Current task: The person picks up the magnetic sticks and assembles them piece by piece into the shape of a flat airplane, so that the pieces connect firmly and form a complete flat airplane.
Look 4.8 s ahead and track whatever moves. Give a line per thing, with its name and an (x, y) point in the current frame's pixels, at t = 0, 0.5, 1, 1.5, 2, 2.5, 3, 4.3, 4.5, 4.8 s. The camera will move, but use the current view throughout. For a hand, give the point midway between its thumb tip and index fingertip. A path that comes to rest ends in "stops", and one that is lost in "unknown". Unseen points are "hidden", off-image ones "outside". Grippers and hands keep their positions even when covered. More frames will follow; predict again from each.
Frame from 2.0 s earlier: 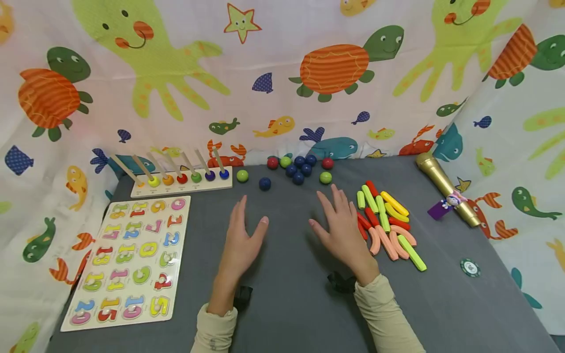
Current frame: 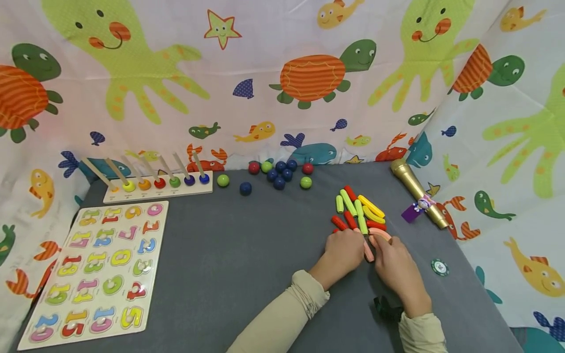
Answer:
pink curved magnetic stick: hidden (338, 219) (300, 226) (268, 241) (249, 249) (226, 259) (197, 266) (172, 266) stops
pink curved magnetic stick: hidden (374, 230) (322, 216) (288, 239) (269, 228) (239, 232) (214, 241) (176, 238) stops
left hand: (358, 247) (344, 218) (309, 223) (278, 235) (261, 240) (238, 248) (208, 253) (172, 259) stops
right hand: (374, 244) (379, 228) (326, 213) (290, 240) (269, 227) (244, 230) (220, 239) (189, 231) stops

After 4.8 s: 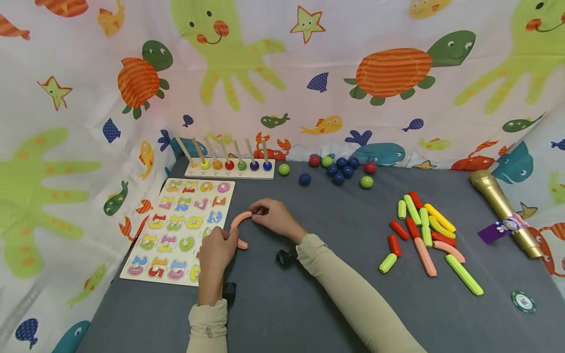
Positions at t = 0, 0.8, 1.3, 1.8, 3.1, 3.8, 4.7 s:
short red magnetic stick: (399, 229) (399, 229) (399, 229) (399, 229) (398, 227) (314, 203) (269, 214)
left hand: (234, 234) (234, 251) (274, 231) (385, 232) (237, 218) (244, 222) (251, 222)
right hand: (254, 213) (325, 229) (369, 225) (410, 229) (403, 232) (318, 207) (274, 216)

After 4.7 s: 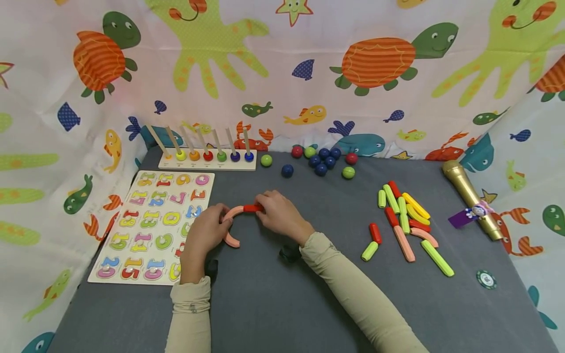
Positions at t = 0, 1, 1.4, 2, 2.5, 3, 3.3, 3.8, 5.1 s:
short red magnetic stick: (375, 232) (375, 232) (375, 232) (375, 234) (355, 215) (312, 215) (284, 228) (255, 231) (252, 241)
right hand: (258, 210) (254, 204) (275, 202) (372, 224) (354, 215) (309, 218) (279, 229) (252, 233) (258, 243)

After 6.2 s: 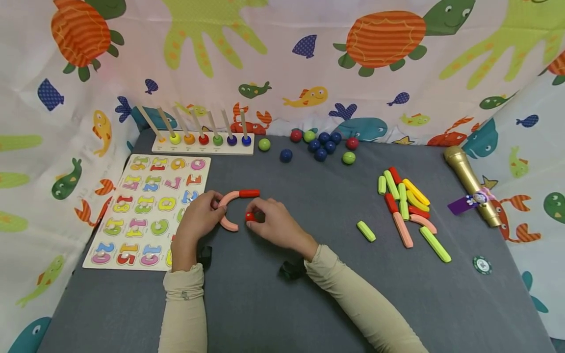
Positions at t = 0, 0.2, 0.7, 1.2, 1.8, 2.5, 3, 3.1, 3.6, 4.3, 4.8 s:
short red magnetic stick: (251, 217) (246, 222) (249, 227) stops
red magnetic ball: (297, 135) (297, 135) (297, 135) (297, 135) (297, 135) (295, 139) (292, 139) (291, 139) (284, 159) (264, 193) (264, 193)
left hand: (228, 204) (228, 204) (228, 204) (228, 204) (228, 205) (237, 199) (247, 196) stops
right hand: (250, 220) (250, 222) (257, 230) (276, 202) (282, 157) (293, 141) (294, 140) (294, 140) (284, 159) (280, 176) (346, 135)

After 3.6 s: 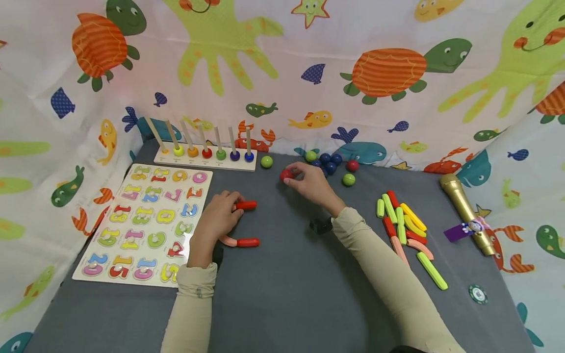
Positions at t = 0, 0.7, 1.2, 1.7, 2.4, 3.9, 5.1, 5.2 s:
red magnetic ball: (287, 176) (265, 210) stops
red magnetic ball: (352, 166) (352, 166) (358, 168) (364, 170) (286, 228) (263, 246) stops
short green magnetic stick: (367, 252) (367, 252) (367, 252) (367, 252) (367, 252) (365, 251) (274, 190) (270, 191)
left hand: (246, 206) (249, 208) (247, 210) (252, 242) (254, 241) (254, 247) (259, 212) (259, 212)
right hand: (287, 175) (283, 192) (347, 156) (364, 169) (290, 224) (363, 251) (279, 189) (274, 190)

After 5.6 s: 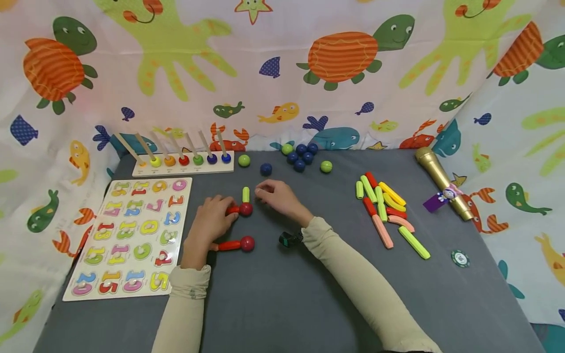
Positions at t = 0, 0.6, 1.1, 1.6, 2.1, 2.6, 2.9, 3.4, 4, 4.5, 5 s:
short green magnetic stick: (359, 189) (358, 189) (354, 186) (295, 226) (249, 259) stops
dark blue magnetic ball: (266, 170) (266, 170) (266, 170) (266, 170) (266, 170) (266, 170) (266, 170) (262, 168) (259, 169) (246, 180) (247, 179)
left hand: (240, 210) (240, 211) (237, 209) (241, 242) (241, 243) (241, 244) (241, 245) (236, 242) (246, 196) stops
right hand: (261, 190) (360, 181) (357, 188) (296, 225) (251, 259) (254, 247) (263, 199) (262, 165) (257, 164) (247, 174) (283, 172)

